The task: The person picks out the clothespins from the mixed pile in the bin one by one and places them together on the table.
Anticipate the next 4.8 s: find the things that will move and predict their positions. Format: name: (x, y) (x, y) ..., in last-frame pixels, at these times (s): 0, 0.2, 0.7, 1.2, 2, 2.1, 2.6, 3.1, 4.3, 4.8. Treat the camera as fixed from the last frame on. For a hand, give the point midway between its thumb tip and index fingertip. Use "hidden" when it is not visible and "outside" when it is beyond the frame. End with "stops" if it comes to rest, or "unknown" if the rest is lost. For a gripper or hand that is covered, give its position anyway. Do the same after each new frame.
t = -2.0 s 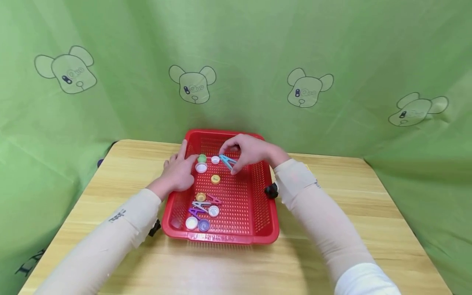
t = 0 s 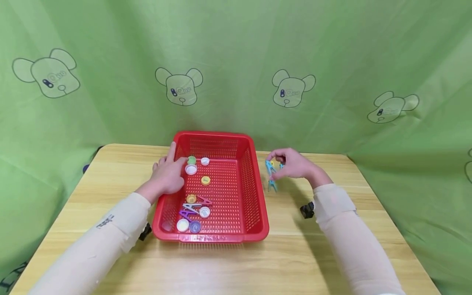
light blue clothespin: (270, 168) (274, 171) (281, 178) (285, 182) stops
right hand: (279, 171) (284, 174) (290, 180) (294, 182) (294, 184) (294, 184) (295, 184) (293, 173) (251, 153) (227, 160)

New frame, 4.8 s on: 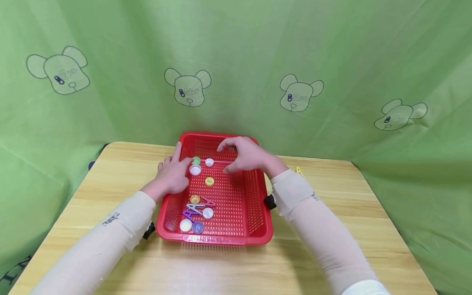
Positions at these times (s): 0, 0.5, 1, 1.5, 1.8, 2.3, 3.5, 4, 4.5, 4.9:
red clothespin: (208, 202) (208, 202) (208, 202) (208, 202) (208, 202) (208, 202) (207, 201) (209, 189) (216, 172) (233, 166)
right hand: (233, 161) (222, 172) (218, 185) (218, 194) (218, 198) (219, 199) (218, 200) (222, 187) (230, 172) (246, 167)

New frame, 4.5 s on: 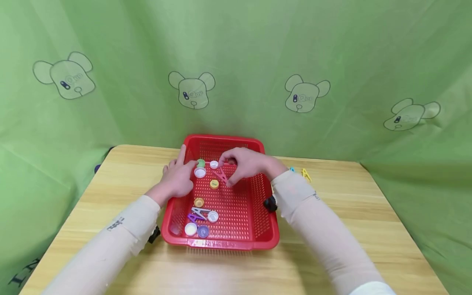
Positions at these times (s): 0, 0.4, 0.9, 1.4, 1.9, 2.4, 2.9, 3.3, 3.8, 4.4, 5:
red clothespin: (221, 175) (238, 168) (261, 167) (284, 173) (300, 180) (308, 188) (311, 191) stops
right hand: (235, 175) (251, 170) (274, 168) (298, 175) (313, 183) (321, 192) (324, 195) (325, 196) (327, 199) (328, 196) (326, 199)

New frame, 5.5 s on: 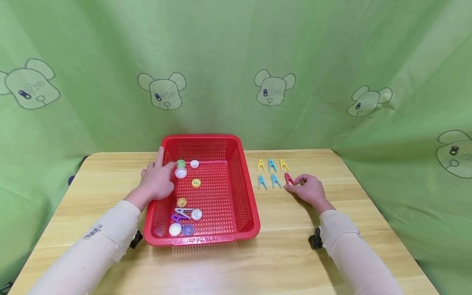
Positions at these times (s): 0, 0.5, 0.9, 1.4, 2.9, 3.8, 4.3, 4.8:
right hand: (301, 185) (302, 176) (297, 160) (270, 143) (202, 165) (191, 196) (192, 207) (192, 210)

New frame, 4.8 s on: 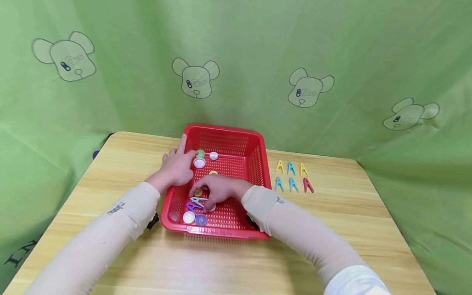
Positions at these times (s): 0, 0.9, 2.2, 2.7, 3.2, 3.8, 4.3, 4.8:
white clothespin: (198, 201) (197, 200) (206, 183) (216, 173) (237, 171) (257, 174) (270, 176) (283, 184)
right hand: (208, 202) (207, 202) (215, 185) (225, 175) (246, 173) (266, 177) (279, 180) (292, 186)

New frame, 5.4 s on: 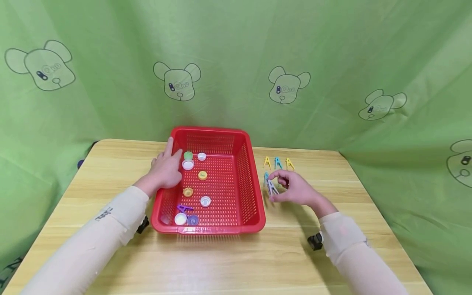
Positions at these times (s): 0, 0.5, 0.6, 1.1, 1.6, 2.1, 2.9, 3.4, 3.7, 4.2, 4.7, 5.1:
white clothespin: (271, 188) (271, 194) (271, 195) (270, 198) (268, 197) (268, 197) (268, 197) (268, 197) (268, 197) hidden hidden hidden
right hand: (281, 189) (279, 196) (279, 197) (278, 200) (278, 197) (281, 181) (257, 163) (231, 167) (218, 173) (203, 182) (200, 194) (199, 200)

